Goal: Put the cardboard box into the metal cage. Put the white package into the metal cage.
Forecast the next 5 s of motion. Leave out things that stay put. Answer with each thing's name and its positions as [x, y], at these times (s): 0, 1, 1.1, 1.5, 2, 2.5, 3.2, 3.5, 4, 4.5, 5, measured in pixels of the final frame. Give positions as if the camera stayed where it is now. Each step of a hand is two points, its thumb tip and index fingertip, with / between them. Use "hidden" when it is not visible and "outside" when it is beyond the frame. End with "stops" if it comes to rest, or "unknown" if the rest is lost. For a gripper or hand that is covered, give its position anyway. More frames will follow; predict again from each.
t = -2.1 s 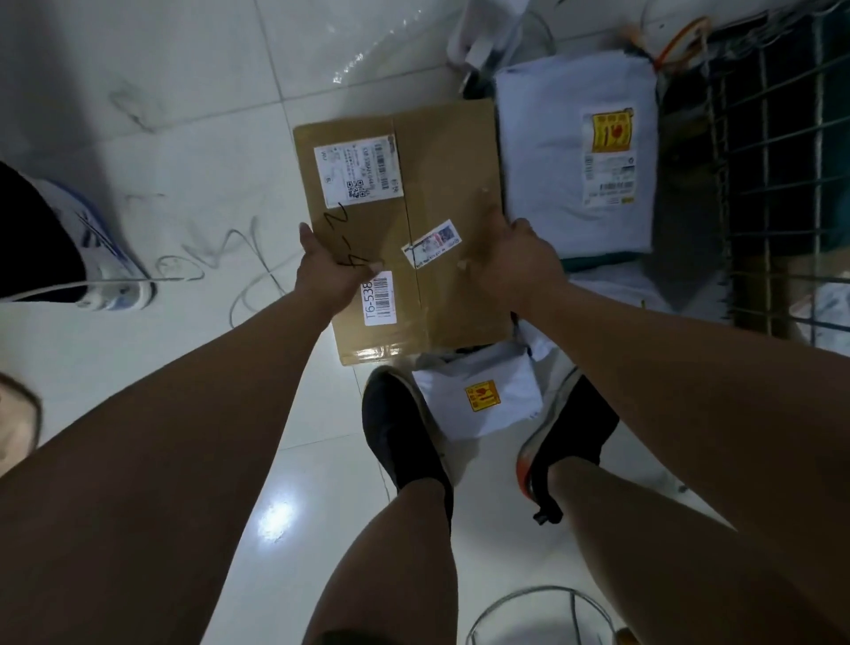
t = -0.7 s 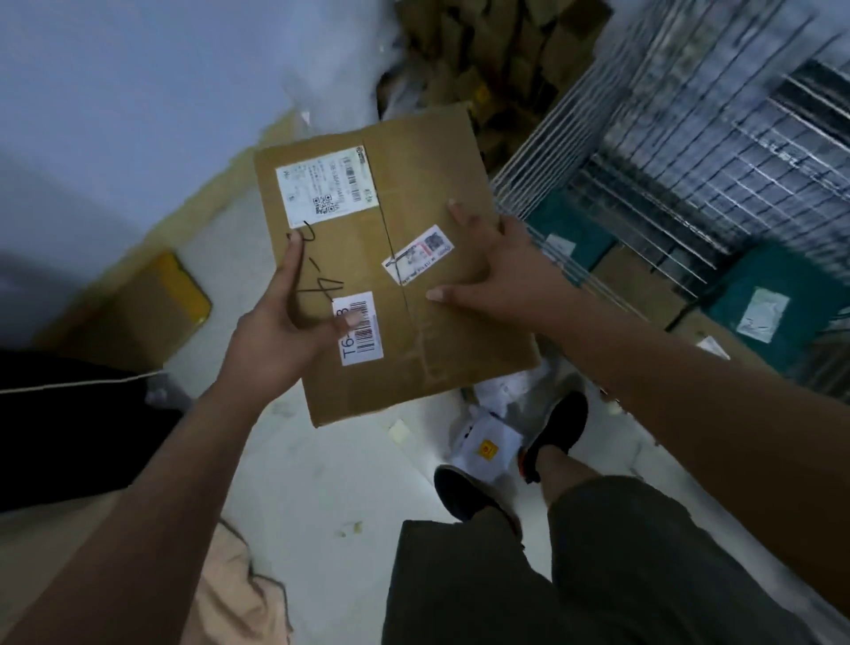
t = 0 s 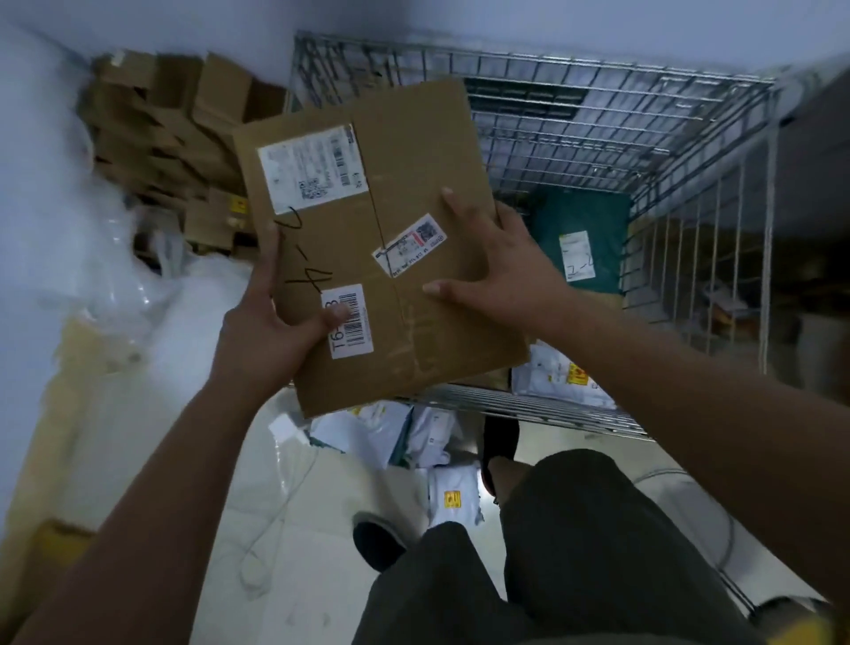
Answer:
cardboard box labeled T6-538: [381, 246] [478, 248] [477, 246] [458, 235] [453, 233] [470, 224] stops
left hand: [350, 307]/[262, 219] [439, 248]/[428, 234] [434, 243]/[423, 230] [424, 222]/[406, 225] [431, 236]/[406, 218] [435, 212]/[419, 192] [442, 251]/[422, 229] [424, 249]/[422, 227] [264, 466]/[260, 438] [325, 600]/[285, 580] [364, 498]/[332, 488]
right hand: [427, 284]/[451, 186] [497, 254]/[532, 238] [495, 250]/[532, 238] [466, 247]/[519, 247] [503, 220]/[533, 210] [509, 228]/[530, 224] [492, 234]/[514, 203] [457, 252]/[461, 224] [309, 431]/[307, 396] [379, 536]/[360, 496] [389, 451]/[367, 422]

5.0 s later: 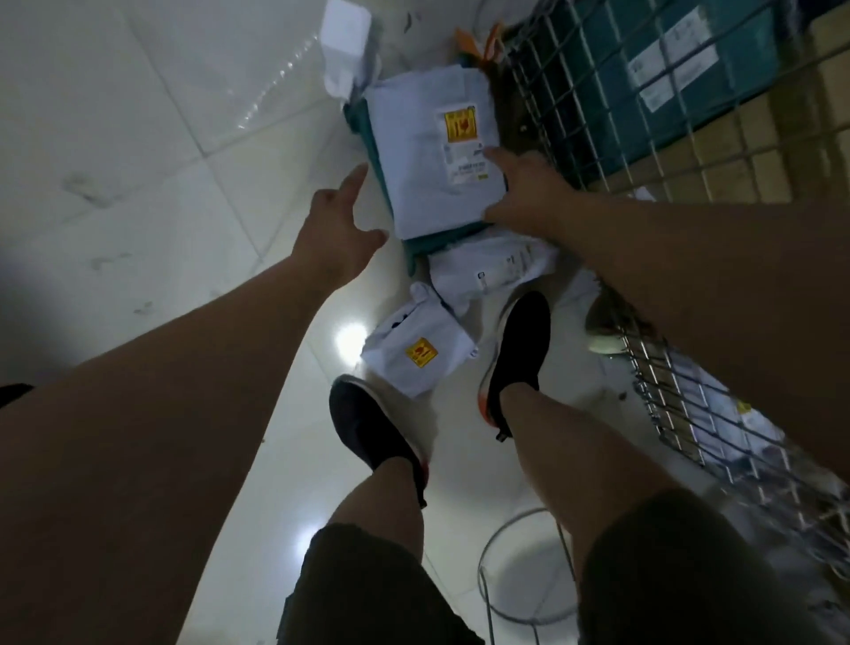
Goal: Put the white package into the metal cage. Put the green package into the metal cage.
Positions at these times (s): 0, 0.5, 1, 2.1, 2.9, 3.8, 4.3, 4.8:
large flat white package with yellow sticker: [432, 153] [436, 150] [391, 87] hidden [847, 199] [813, 195] stops
left hand: [386, 229]/[357, 163] [438, 195]/[386, 149] [345, 126]/[272, 45] unknown
right hand: [482, 216]/[493, 150] [454, 192]/[480, 135] [473, 127]/[519, 20] unknown

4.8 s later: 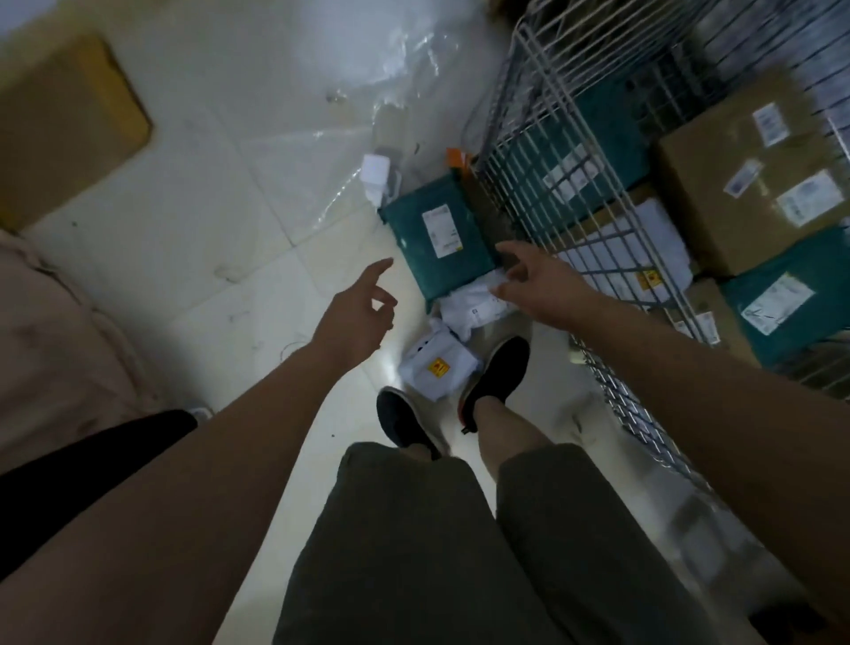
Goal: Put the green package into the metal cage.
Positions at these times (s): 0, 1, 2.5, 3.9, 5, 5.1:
green package with white label: [440, 237] [434, 230] outside [584, 161] [576, 175] [576, 175]
left hand: [385, 309]/[392, 262] [444, 271]/[416, 224] outside [564, 132]/[630, 100] [689, 93]/outside [705, 106]/outside
right hand: [490, 289]/[499, 244] [449, 266]/[455, 212] outside [581, 187]/[638, 159] [713, 156]/[795, 75] [719, 165]/[814, 65]

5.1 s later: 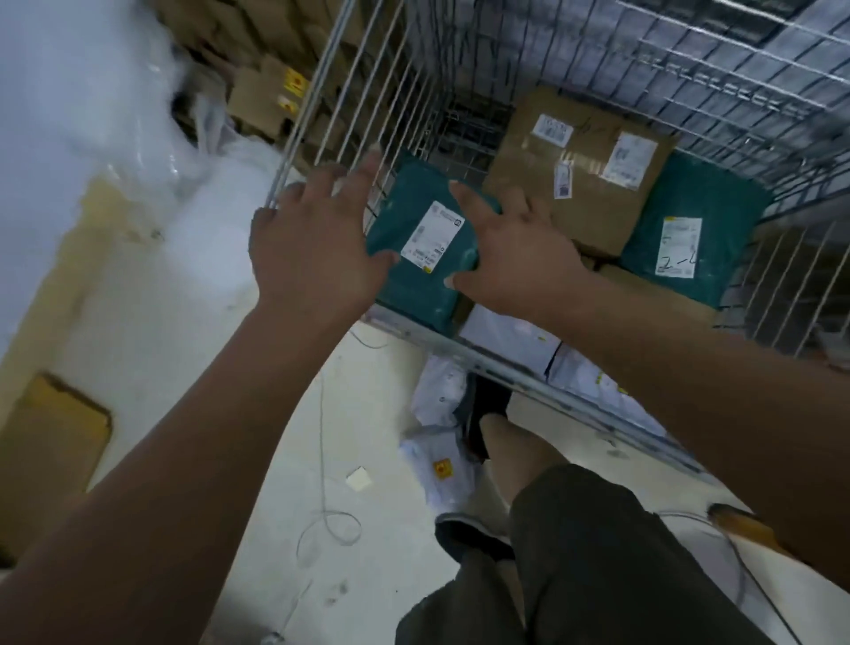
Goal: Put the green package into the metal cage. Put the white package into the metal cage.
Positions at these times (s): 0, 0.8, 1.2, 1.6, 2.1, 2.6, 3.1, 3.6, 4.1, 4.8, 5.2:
small white package with yellow sticker: [441, 467] [441, 467] [436, 467] [433, 462] [367, 475] [258, 488] [277, 363] [468, 240] [477, 187] [479, 106] [466, 137]
left hand: [395, 255]/[367, 148] [408, 576]/[357, 530] [441, 504]/[401, 474] [441, 487]/[427, 477] [353, 530]/[346, 509] [199, 578]/[254, 535] [211, 432]/[239, 415] [423, 239]/[419, 181] [449, 210]/[449, 135] [462, 122]/[459, 67] [452, 152]/[451, 111]
right hand: [446, 276]/[456, 173] [439, 524]/[431, 466] [447, 492]/[440, 446] [437, 484]/[431, 446] [348, 515]/[380, 451] [254, 568]/[238, 571] [283, 464]/[336, 303] [481, 277]/[522, 204] [462, 228]/[525, 163] [479, 142]/[506, 89] [468, 171]/[486, 125]

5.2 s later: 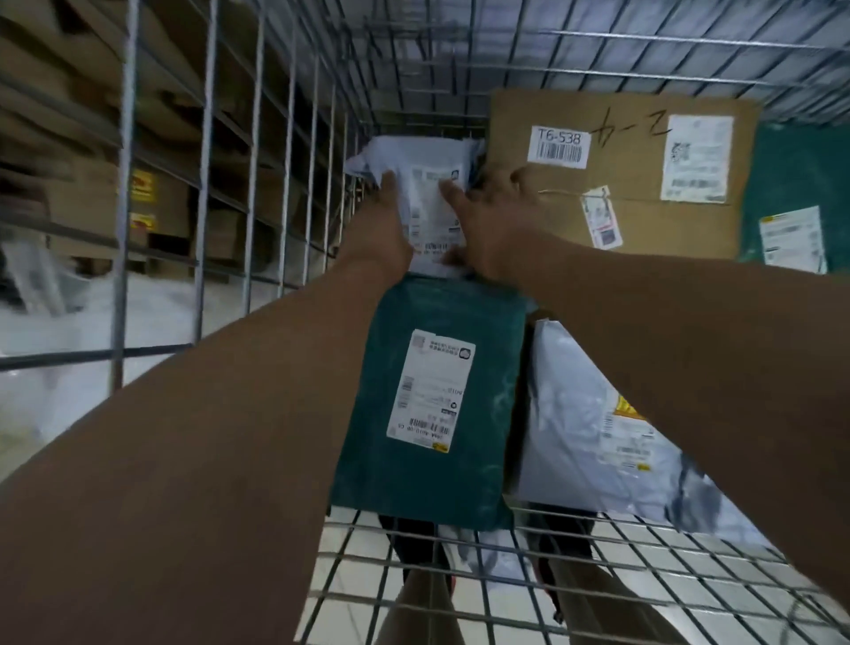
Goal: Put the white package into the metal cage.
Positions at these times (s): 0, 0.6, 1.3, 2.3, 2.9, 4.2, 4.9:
small white package with yellow sticker: [422, 202] [426, 216] [429, 222] stops
crumpled white package: [489, 555] [489, 555] [489, 555] [489, 555] [498, 562] hidden outside
left hand: [410, 233]/[385, 170] [407, 241]/[403, 200] outside outside/[441, 629] outside/[436, 607] unknown
right hand: [445, 256]/[449, 175] [476, 245]/[472, 193] outside [551, 589]/[471, 574] [525, 573]/[455, 573] unknown

